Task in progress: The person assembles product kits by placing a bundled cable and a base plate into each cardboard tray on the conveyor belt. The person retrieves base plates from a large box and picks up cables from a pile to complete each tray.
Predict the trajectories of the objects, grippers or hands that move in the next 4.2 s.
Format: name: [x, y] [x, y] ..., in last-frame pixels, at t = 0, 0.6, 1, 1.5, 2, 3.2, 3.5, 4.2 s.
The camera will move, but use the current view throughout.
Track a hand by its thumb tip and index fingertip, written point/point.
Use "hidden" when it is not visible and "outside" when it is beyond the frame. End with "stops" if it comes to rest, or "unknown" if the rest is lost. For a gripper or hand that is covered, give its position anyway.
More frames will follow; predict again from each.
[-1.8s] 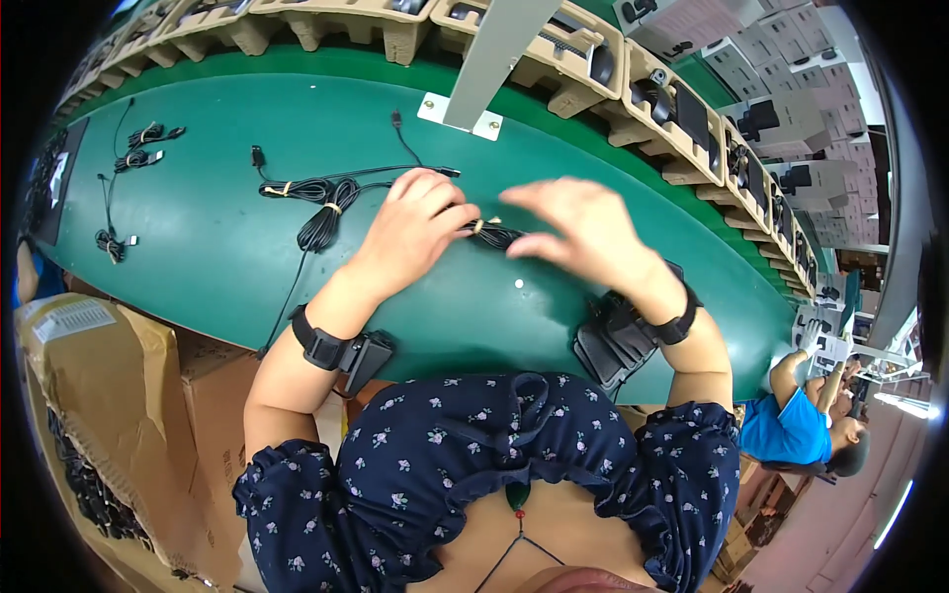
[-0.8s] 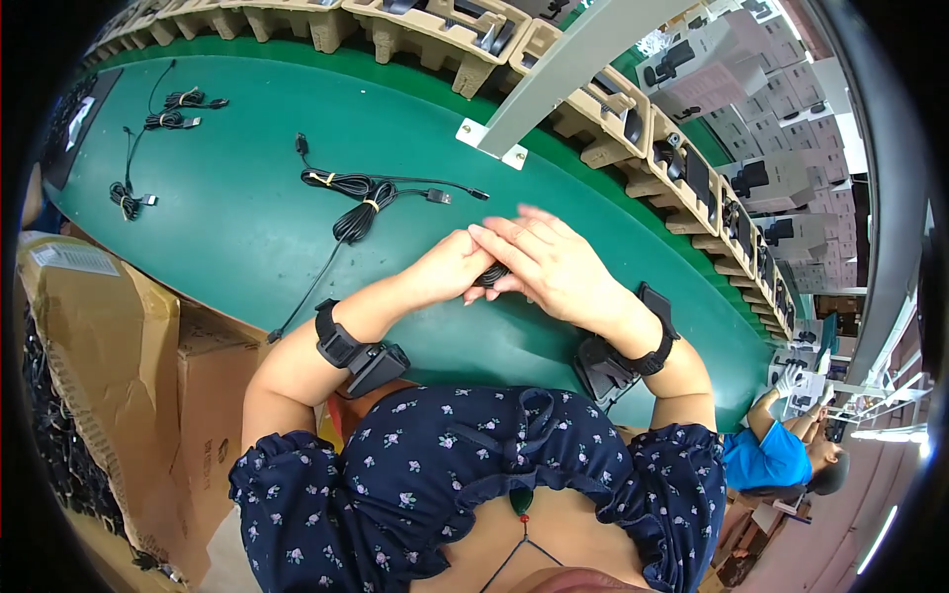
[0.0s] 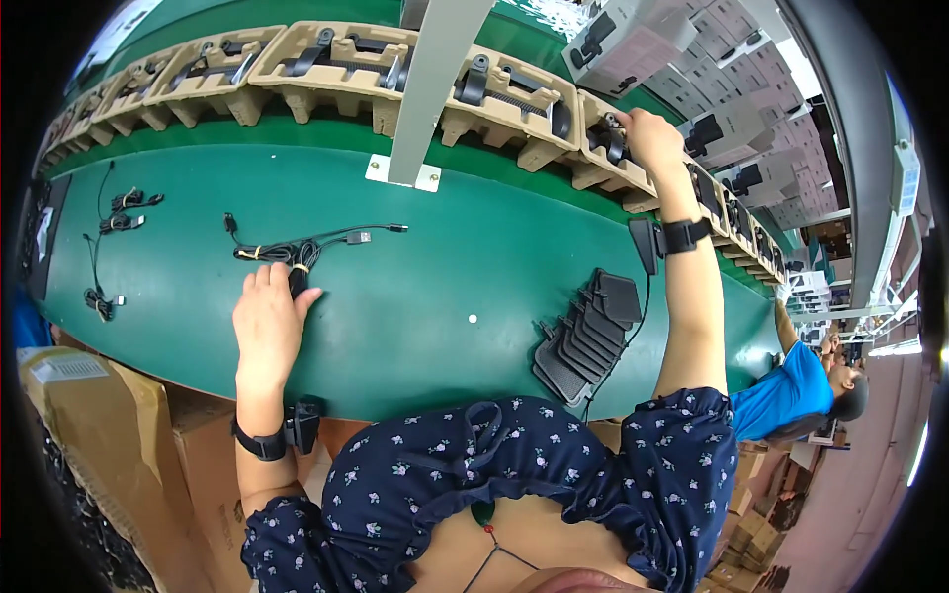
bundled black cable: [612, 136] [626, 143] [636, 148] [649, 155] stops
bundled black cable: [301, 267] [332, 261] [329, 263] [327, 252] [325, 247] [348, 276] [396, 278] [415, 262]
bundled black cable: [270, 252] [291, 254] [287, 258] [278, 252] [278, 248] [309, 259] [371, 264] hidden
black base plate: [617, 296] [617, 296] [617, 296] [617, 296] [605, 277] [616, 148] [614, 107] [589, 107]
left hand: [312, 291]/[285, 277] [347, 278]/[320, 266] [342, 277]/[318, 266] [336, 262]/[314, 263] [334, 256]/[312, 260] [342, 305]/[333, 279] [381, 288]/[380, 274] [410, 262]/[405, 243]
right hand: [619, 112]/[633, 118] [595, 110]/[608, 108] [597, 122]/[606, 122] [611, 178]/[620, 160] [592, 280]/[624, 264] [639, 145]/[639, 132] [635, 99]/[637, 91] [432, 279]/[415, 245]

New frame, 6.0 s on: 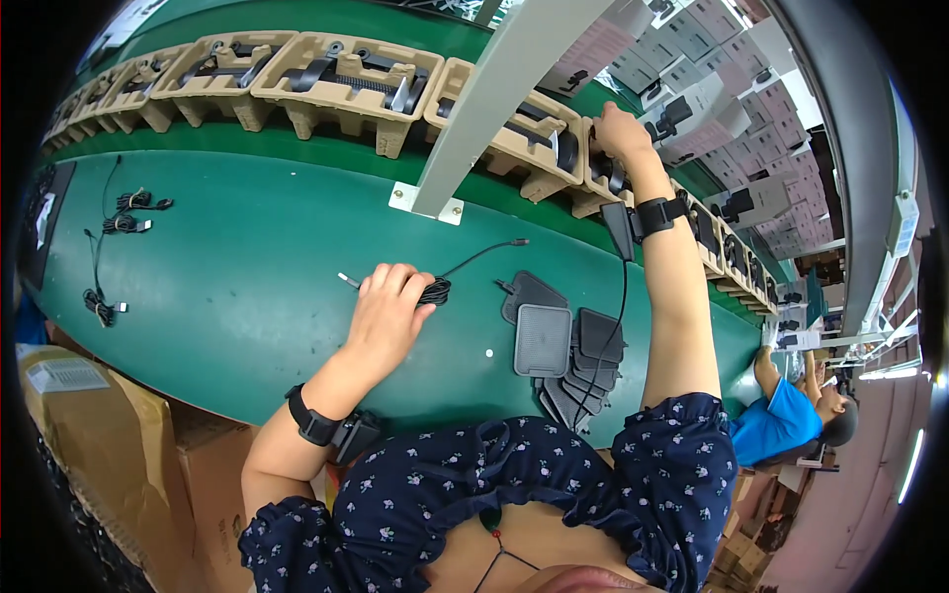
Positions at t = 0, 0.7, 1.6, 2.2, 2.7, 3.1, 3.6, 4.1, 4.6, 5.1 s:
bundled black cable: [607, 148] [607, 166] [618, 173] [621, 179] [630, 184] [652, 202] stops
black base plate: [543, 341] [543, 341] [543, 341] [543, 341] [543, 341] [543, 341] [552, 269] [608, 147] [592, 153] [605, 165]
right hand: [604, 122]/[607, 116] [601, 148]/[615, 146] [626, 167]/[627, 155] [625, 166]/[631, 165] [634, 166]/[635, 162] [554, 323]/[557, 261] [578, 239]/[574, 227] [625, 117]/[621, 111] [597, 134]/[602, 118] [432, 307]/[421, 248]

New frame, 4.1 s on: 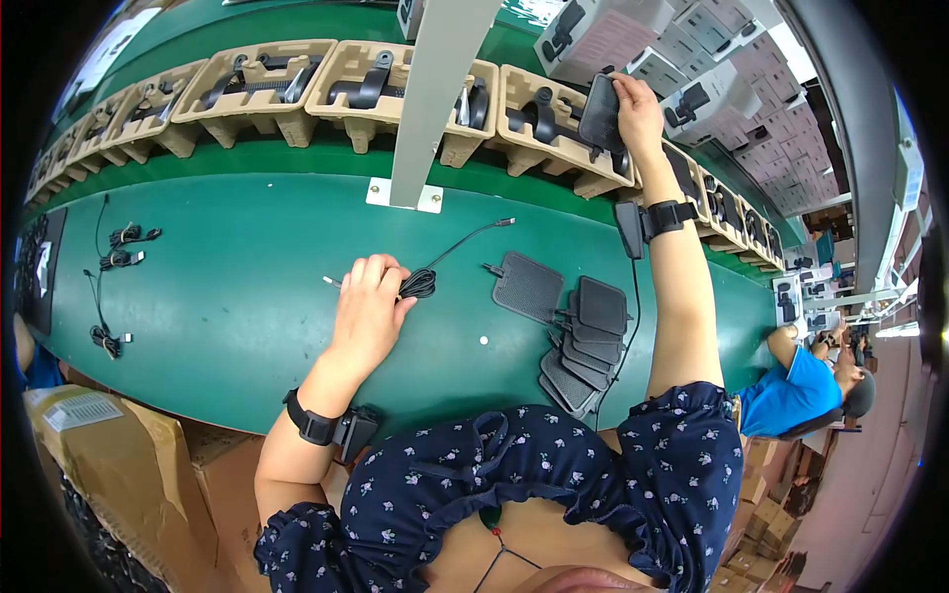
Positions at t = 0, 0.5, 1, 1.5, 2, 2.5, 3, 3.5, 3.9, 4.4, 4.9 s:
bundled black cable: [415, 283] [409, 286] [404, 303] [423, 229] [434, 253] [561, 118] hidden hidden hidden hidden hidden
bundled black cable: [126, 234] [126, 234] [126, 234] [126, 234] [126, 234] [126, 234] [126, 234] [126, 234] [118, 222] [184, 251] [311, 298]
bundled black cable: [116, 259] [116, 259] [116, 259] [116, 259] [116, 259] [116, 259] [116, 259] [116, 259] [145, 261] [198, 265] [275, 271]
bundled black cable: [105, 341] [105, 341] [105, 341] [105, 341] [105, 341] [105, 341] [105, 341] [93, 332] [95, 288] [118, 252] hidden
black base plate: [602, 114] [586, 122] [602, 134] stops
left hand: [408, 301]/[406, 277] [408, 302]/[406, 279] [426, 298]/[420, 267] [466, 328]/[479, 324] [396, 282]/[399, 263] [148, 228]/[135, 219] [141, 235]/[116, 242] [103, 286]/[93, 316] [132, 215]/[112, 221] [155, 240]/[146, 221] [311, 348]/[322, 309]
right hand: [617, 82]/[613, 75] [591, 102]/[594, 85] [425, 305]/[406, 244] [456, 212]/[428, 217] [461, 261]/[456, 191] [563, 88]/[576, 85] [558, 91]/[575, 93] [568, 100]/[578, 98] [573, 109]/[585, 111] [563, 109]/[567, 97] [549, 108]/[555, 94]

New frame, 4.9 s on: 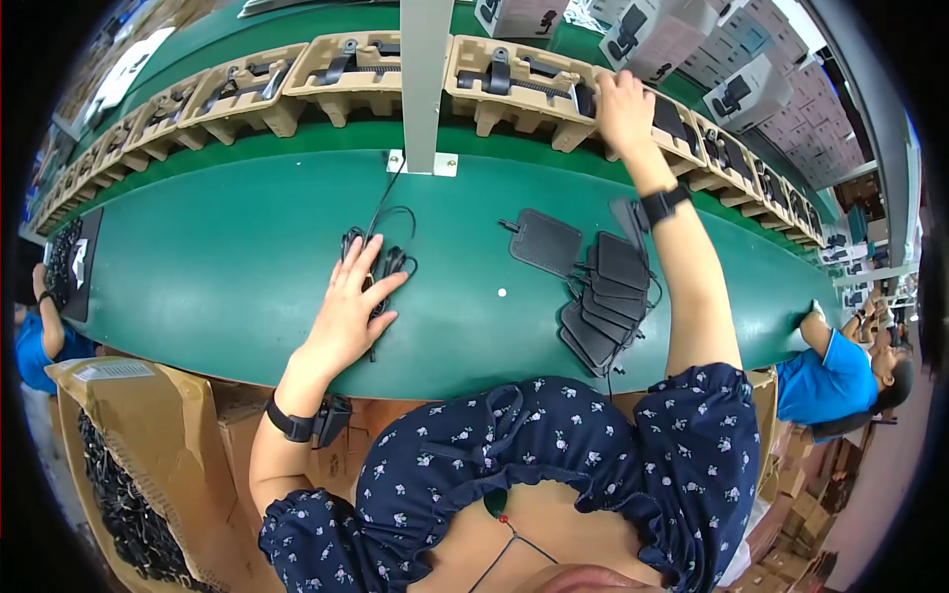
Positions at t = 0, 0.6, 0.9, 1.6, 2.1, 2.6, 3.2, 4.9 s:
bundled black cable: [393, 267] [392, 265] [389, 263] [382, 260] [377, 258] [371, 284] [343, 173] [523, 78]
bundled black cable: [353, 245] [327, 261] stops
black base plate: [546, 242] [532, 234] [558, 183] [557, 83] [565, 78] stops
left hand: [392, 315]/[406, 275] [414, 300]/[412, 249] [408, 288]/[409, 241] [375, 282]/[374, 228] [393, 272]/[379, 245] [361, 267]/[341, 238] [401, 261]/[380, 207] [339, 295]/[326, 259]
right hand: [601, 93]/[605, 81] [551, 271]/[532, 222] [572, 196]/[567, 180] [554, 62]/[547, 64] [441, 201]/[420, 174] [387, 308]/[359, 268] [338, 186]/[339, 192] [531, 64]/[539, 56]

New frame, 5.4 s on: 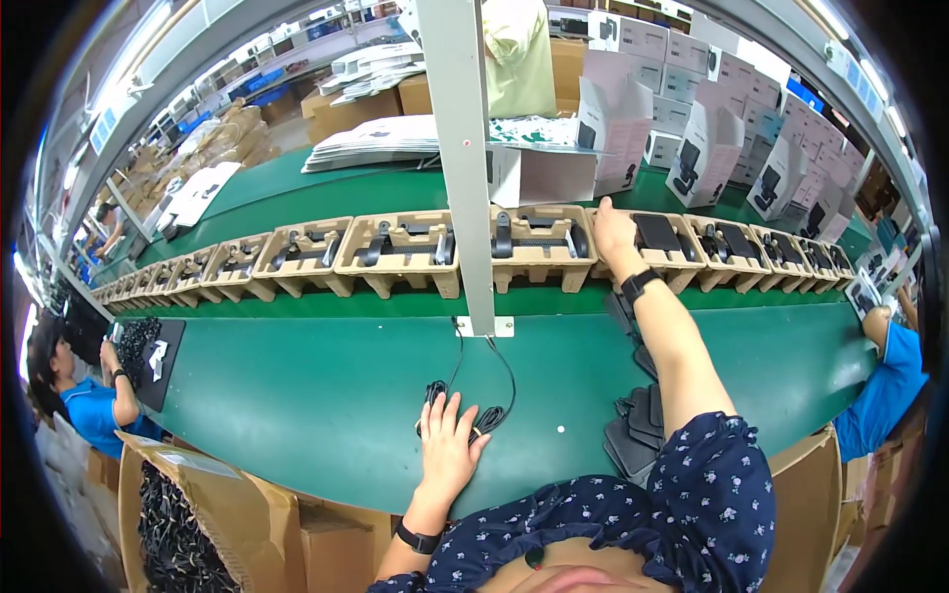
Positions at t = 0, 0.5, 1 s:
right hand: [605, 214]/[609, 208] [608, 220]/[609, 219] [597, 231]/[600, 230]

